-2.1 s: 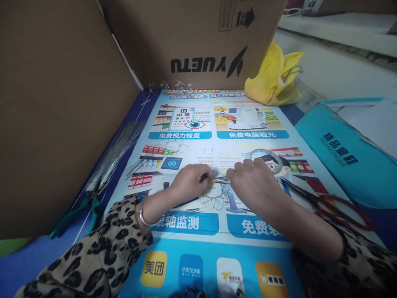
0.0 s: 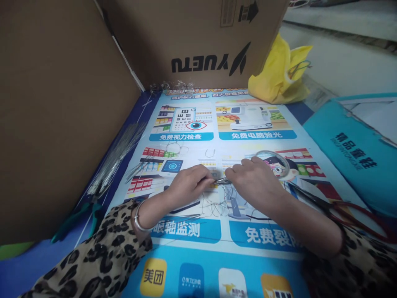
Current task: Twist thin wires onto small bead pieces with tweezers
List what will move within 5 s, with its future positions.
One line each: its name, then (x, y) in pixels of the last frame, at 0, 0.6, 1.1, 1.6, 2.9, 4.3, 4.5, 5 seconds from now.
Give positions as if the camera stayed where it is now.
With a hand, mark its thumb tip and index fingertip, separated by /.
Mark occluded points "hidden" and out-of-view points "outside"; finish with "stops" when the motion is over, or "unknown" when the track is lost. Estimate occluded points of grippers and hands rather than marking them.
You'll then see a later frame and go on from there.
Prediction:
dark plier-style tweezers: (223, 181) (222, 181) (224, 180) (224, 177) (225, 180) (229, 174) stops
looped thin wire ornament: (213, 197) (214, 195) (214, 195) (214, 192) (214, 195) (207, 177) stops
left hand: (211, 180)/(210, 183) (212, 180)/(210, 182) (212, 179)/(210, 181) (209, 177)/(211, 179) (212, 182)/(215, 183) (196, 162)/(202, 161) (192, 159)/(198, 160) (196, 166)/(198, 167)
right hand: (235, 176)/(235, 179) (235, 175)/(234, 178) (237, 175)/(236, 179) (239, 174)/(238, 177) (236, 173)/(237, 178) (242, 172)/(238, 174) (242, 171)/(238, 170) (242, 169)/(233, 162)

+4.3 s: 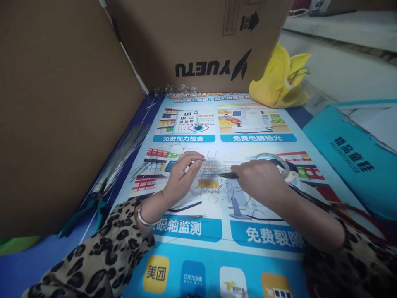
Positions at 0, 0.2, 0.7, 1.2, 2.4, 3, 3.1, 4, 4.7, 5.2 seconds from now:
dark plier-style tweezers: (230, 175) (230, 174) (231, 173) (231, 172) (238, 167) (232, 178) (231, 178) (235, 188) (220, 218) (216, 223)
left hand: (199, 163)/(205, 162) (195, 160)/(201, 161) (198, 166)/(201, 168) (206, 182)/(206, 166) (215, 190)/(216, 183) (200, 175)/(200, 164) (200, 176)/(199, 166) (196, 169)/(196, 163) (188, 167)/(192, 164) (177, 173)/(190, 176)
right hand: (243, 173)/(239, 175) (244, 172)/(239, 172) (243, 170)/(235, 164) (243, 170)/(235, 165) (240, 168)/(235, 166) (227, 180)/(236, 184) (225, 181)/(234, 185) (232, 182)/(223, 180) (219, 203)/(210, 198) (219, 208)/(209, 200)

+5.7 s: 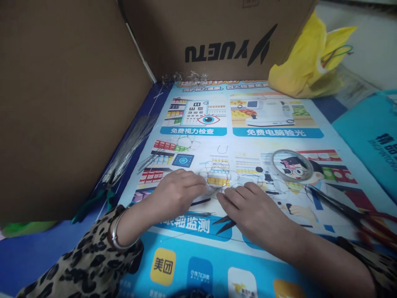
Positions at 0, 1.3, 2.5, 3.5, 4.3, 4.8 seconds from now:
left hand: (197, 189)/(207, 191) (197, 196)/(209, 192) (199, 195)/(208, 192) (200, 194)/(208, 192) (200, 176)/(215, 165) (207, 175)/(215, 165)

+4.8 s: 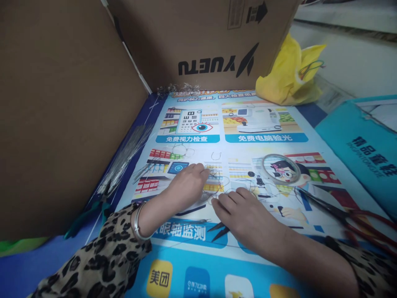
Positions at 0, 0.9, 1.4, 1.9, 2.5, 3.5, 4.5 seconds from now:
dark plier-style tweezers: (220, 229) (220, 231) (219, 240) (221, 238) (258, 186) (249, 179) (261, 177)
left hand: (202, 181)/(210, 171) (203, 186)/(212, 177) (206, 187)/(218, 178) (205, 186)/(216, 180) (200, 173)/(202, 172) (202, 172)/(202, 170) (204, 175)/(203, 170)
right hand: (226, 214)/(215, 203) (224, 214)/(214, 204) (226, 222)/(213, 204) (227, 218)/(214, 203) (255, 185)/(258, 187) (255, 179)/(253, 181) (265, 179)/(255, 177)

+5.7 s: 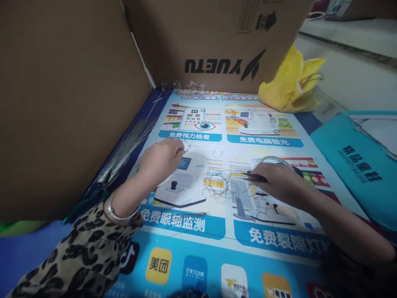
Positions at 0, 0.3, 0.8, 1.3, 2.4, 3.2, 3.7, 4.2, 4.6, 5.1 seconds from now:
dark plier-style tweezers: (256, 178) (256, 180) (259, 178) (259, 180) (245, 167) (240, 190) (241, 216) (241, 184) (239, 175) (249, 157)
short thin wire piece: hidden hidden hidden (196, 196) (224, 165) (225, 186) (226, 183) (227, 181) (226, 176) (228, 163)
left hand: (182, 151)/(182, 154) (168, 153)/(169, 158) (183, 199)/(182, 204) (183, 198)/(181, 204) (218, 155)/(214, 156) (205, 189)/(208, 195) (197, 217)/(197, 224) (214, 186)/(215, 193) (214, 176)/(213, 181) (227, 162)/(221, 162)
right hand: (254, 178)/(253, 181) (254, 180)/(253, 183) (257, 180)/(252, 179) (256, 180)/(253, 181) (232, 174)/(233, 179) (234, 195)/(236, 199) (245, 218)/(247, 222) (236, 190)/(240, 194) (233, 179)/(235, 182) (231, 164)/(233, 166)

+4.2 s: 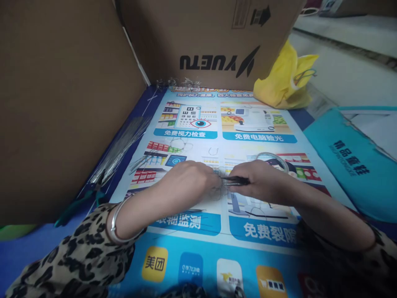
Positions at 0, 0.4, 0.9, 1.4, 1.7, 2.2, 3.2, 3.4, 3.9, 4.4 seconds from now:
dark plier-style tweezers: (236, 180) (233, 172) (243, 154) (236, 157) (236, 157) (250, 146) (225, 165) stops
short thin wire piece: (222, 178) (221, 173) (222, 160) (219, 162) (218, 162) (219, 156) (214, 162) (214, 163) (214, 163) (214, 159)
left hand: (209, 184)/(209, 191) (208, 174)/(208, 179) (221, 159)/(215, 160) (218, 157)/(214, 159) (217, 157)/(213, 159) (213, 152)/(209, 157) (210, 152)/(205, 160) (210, 152)/(205, 161) (210, 152)/(205, 161) (211, 149)/(205, 155)
right hand: (231, 186)/(235, 190) (228, 175)/(230, 179) (225, 161)/(227, 163) (220, 164)/(223, 166) (219, 164)/(223, 166) (236, 141)/(233, 152) (231, 158)/(236, 163) stops

